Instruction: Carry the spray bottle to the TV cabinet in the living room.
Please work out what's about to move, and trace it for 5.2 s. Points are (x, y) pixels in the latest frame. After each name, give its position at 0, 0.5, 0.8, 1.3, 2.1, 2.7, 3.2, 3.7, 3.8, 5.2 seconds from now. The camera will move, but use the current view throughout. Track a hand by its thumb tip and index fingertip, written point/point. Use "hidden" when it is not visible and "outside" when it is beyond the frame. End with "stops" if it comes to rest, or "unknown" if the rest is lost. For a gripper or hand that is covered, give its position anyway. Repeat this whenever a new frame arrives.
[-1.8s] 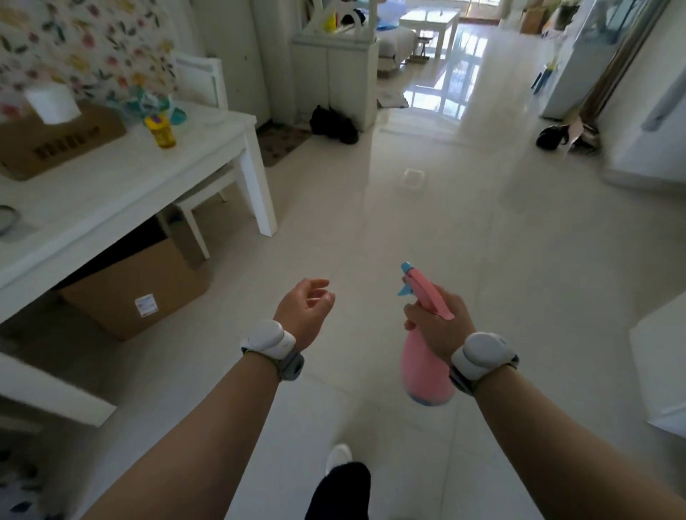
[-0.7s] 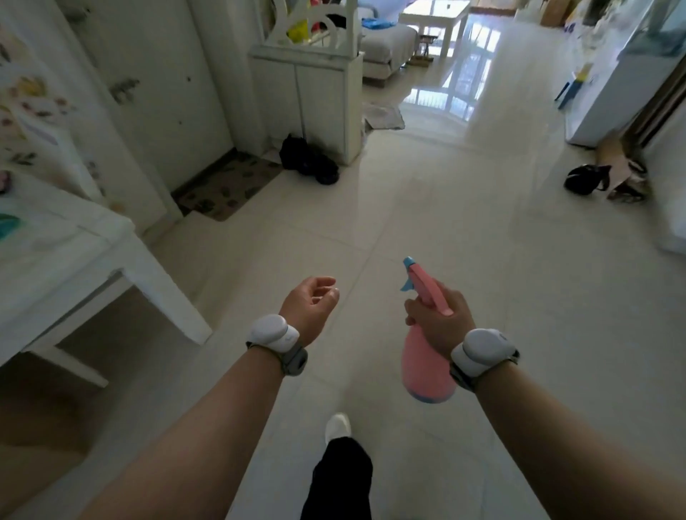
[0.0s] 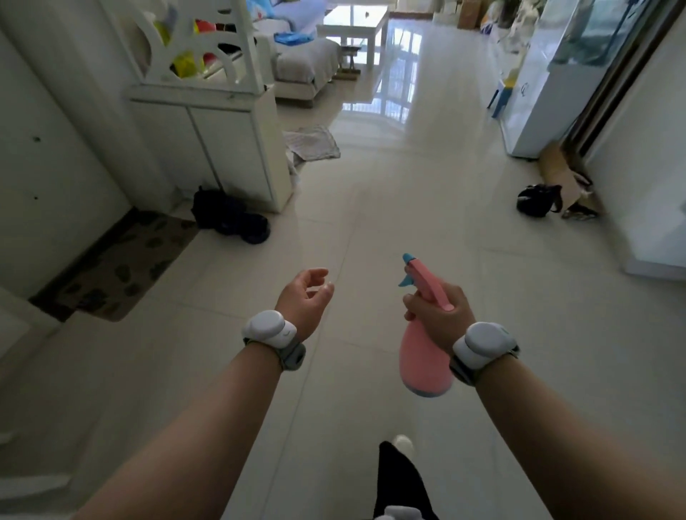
pink spray bottle: (426, 336) (433, 172) (423, 114) (448, 71) (449, 32) (464, 16) (460, 4) outside outside outside
left hand: (330, 283)/(329, 272) (360, 161)/(356, 157) (360, 109)/(357, 109) (403, 72)/(401, 73) (416, 30)/(415, 30) (436, 21)/(433, 20) (437, 9)/(434, 8) (469, 1)/outside outside outside
right hand: (409, 298)/(404, 293) (421, 154)/(420, 143) (415, 101)/(414, 92) (444, 63)/(442, 55) (447, 25)/(446, 19) (461, 13)/(461, 7) (458, 1)/outside outside outside outside

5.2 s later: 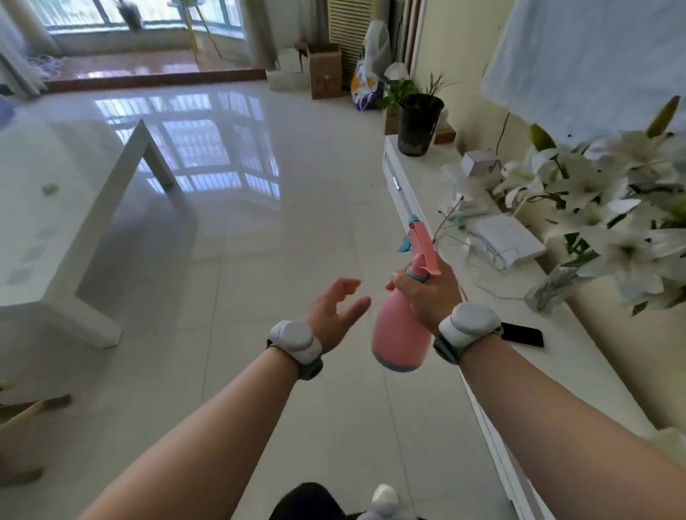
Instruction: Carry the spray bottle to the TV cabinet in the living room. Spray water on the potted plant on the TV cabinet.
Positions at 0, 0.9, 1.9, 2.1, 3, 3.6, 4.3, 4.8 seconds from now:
pink spray bottle: (407, 305) (373, 139) (403, 85) (414, 90) (422, 101) (427, 101) (428, 102) (434, 100)
left hand: (367, 301)/(358, 283) (330, 120)/(327, 110) (378, 63)/(378, 61) (393, 69)/(394, 70) (405, 85)/(405, 89) (410, 92)/(411, 95) (406, 104)/(409, 105) (405, 106)/(409, 107)
right hand: (395, 277)/(395, 270) (368, 123)/(369, 126) (402, 80)/(406, 72) (412, 84)/(414, 82) (420, 96)/(418, 97) (428, 95)/(427, 97) (429, 96)/(429, 98) (434, 97)/(435, 96)

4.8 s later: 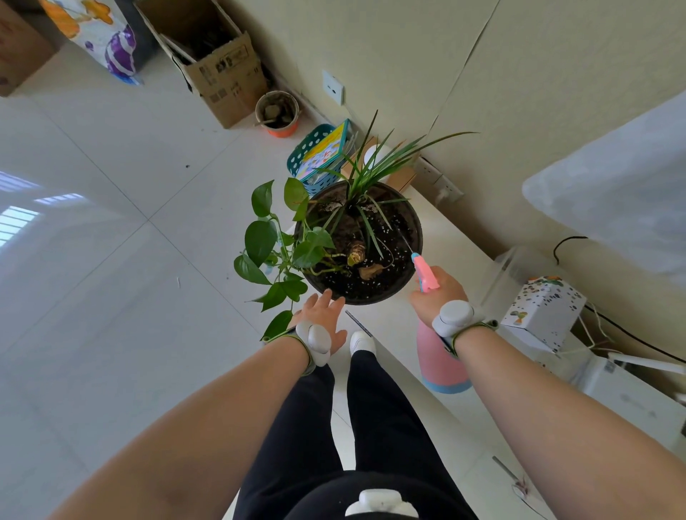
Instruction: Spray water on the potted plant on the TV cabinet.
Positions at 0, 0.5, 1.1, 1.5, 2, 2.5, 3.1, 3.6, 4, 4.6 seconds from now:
pink spray bottle: (437, 331) (420, 359) (399, 359) (437, 359) (419, 345) (407, 329) (399, 308) (426, 304) (434, 314) (426, 316)
left hand: (343, 329)/(341, 293) (340, 324)/(336, 291) (332, 318)/(327, 292) (344, 320)/(340, 293) (343, 317)/(337, 292) (346, 298)/(340, 271) (349, 283)/(342, 256) (357, 298)/(351, 274) (355, 326)/(350, 294) (349, 328)/(347, 295)
right hand: (418, 288)/(421, 289) (394, 321)/(387, 315) (372, 323)/(368, 321) (407, 315)/(398, 313) (393, 305)/(383, 301) (383, 290)/(373, 276) (373, 272)/(376, 272) (408, 256)/(409, 255) (415, 264)/(416, 261) (404, 271)/(402, 263)

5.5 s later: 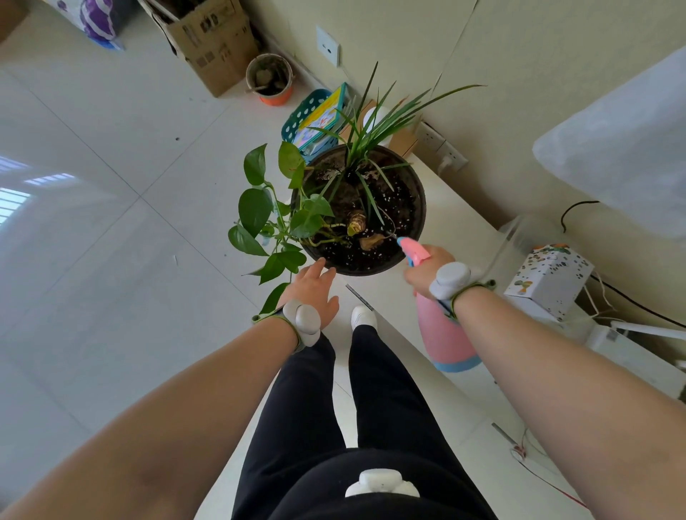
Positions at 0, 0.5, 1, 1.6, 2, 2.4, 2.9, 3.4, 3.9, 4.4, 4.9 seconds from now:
pink spray bottle: (438, 311) (381, 277) (378, 293) (385, 313) (397, 321) (428, 326) (429, 299) (399, 279) (416, 270) (436, 265) (453, 300)
left hand: (337, 293)/(332, 262) (325, 260)/(314, 229) (316, 270)/(311, 243) (319, 283)/(318, 265) (329, 291)/(325, 270) (345, 288)/(342, 263) (349, 290)/(345, 263) (348, 256)/(343, 227) (355, 253)/(348, 222) (368, 273)/(364, 243) (357, 306)/(358, 266)
right hand: (409, 263)/(395, 252) (351, 236)/(352, 233) (348, 254)/(340, 251) (352, 275)/(351, 277) (366, 284)/(358, 288) (397, 287)/(373, 275) (401, 254)/(394, 252) (374, 244)/(371, 242) (395, 228)/(391, 216) (417, 218)/(413, 215) (432, 257)/(423, 248)

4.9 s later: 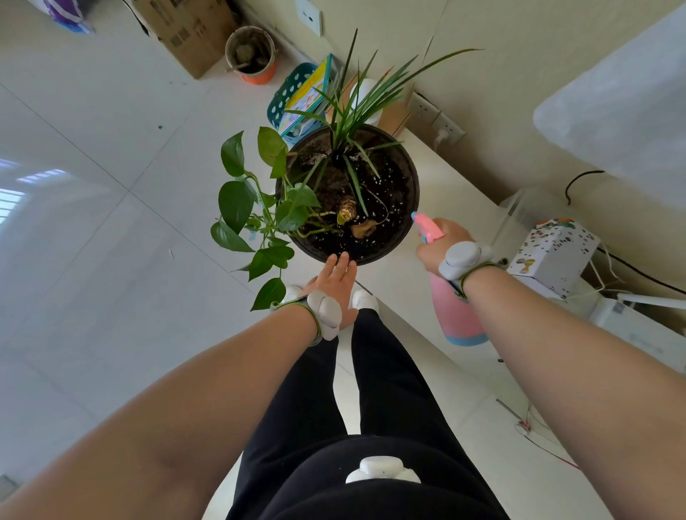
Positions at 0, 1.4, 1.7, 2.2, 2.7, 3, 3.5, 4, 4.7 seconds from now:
pink spray bottle: (450, 286) (400, 253) (389, 267) (384, 293) (373, 305) (370, 300) (371, 291) (392, 306) (447, 291)
left hand: (351, 298)/(350, 256) (331, 305)/(324, 252) (323, 309)/(326, 255) (328, 295)/(317, 248) (308, 278)/(296, 243) (311, 280)/(299, 244) (313, 275)/(298, 240) (329, 295)/(321, 255) (347, 303)/(344, 258)
right hand: (426, 242)/(418, 233) (369, 214)/(369, 217) (357, 232)/(351, 231) (351, 258)/(345, 259) (345, 272)/(342, 269) (344, 270)/(340, 265) (344, 257)/(339, 252) (366, 273)/(358, 272) (416, 249)/(402, 239)

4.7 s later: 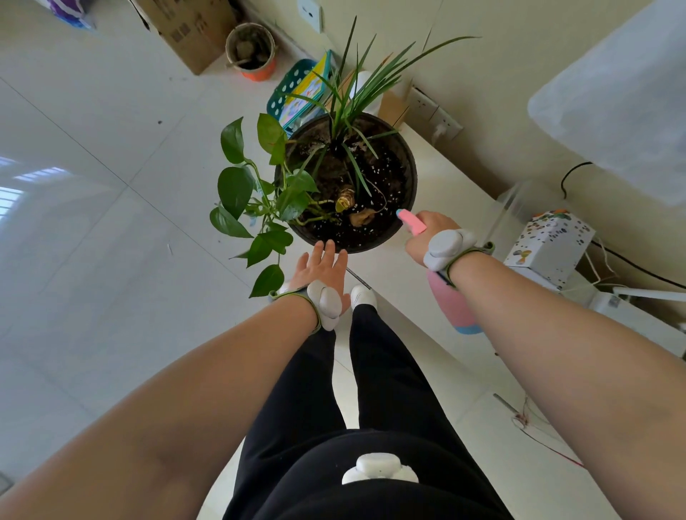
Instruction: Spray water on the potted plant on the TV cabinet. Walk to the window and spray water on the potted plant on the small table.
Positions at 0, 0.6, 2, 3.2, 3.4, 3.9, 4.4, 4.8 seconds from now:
pink spray bottle: (445, 278) (417, 270) (406, 271) outside outside outside outside outside
left hand: (345, 290)/(343, 246) (342, 272)/(341, 229) (299, 254)/(292, 206) outside outside outside outside outside
right hand: (414, 235)/(401, 227) (393, 228)/(386, 224) (378, 221)/(379, 225) outside outside outside outside outside

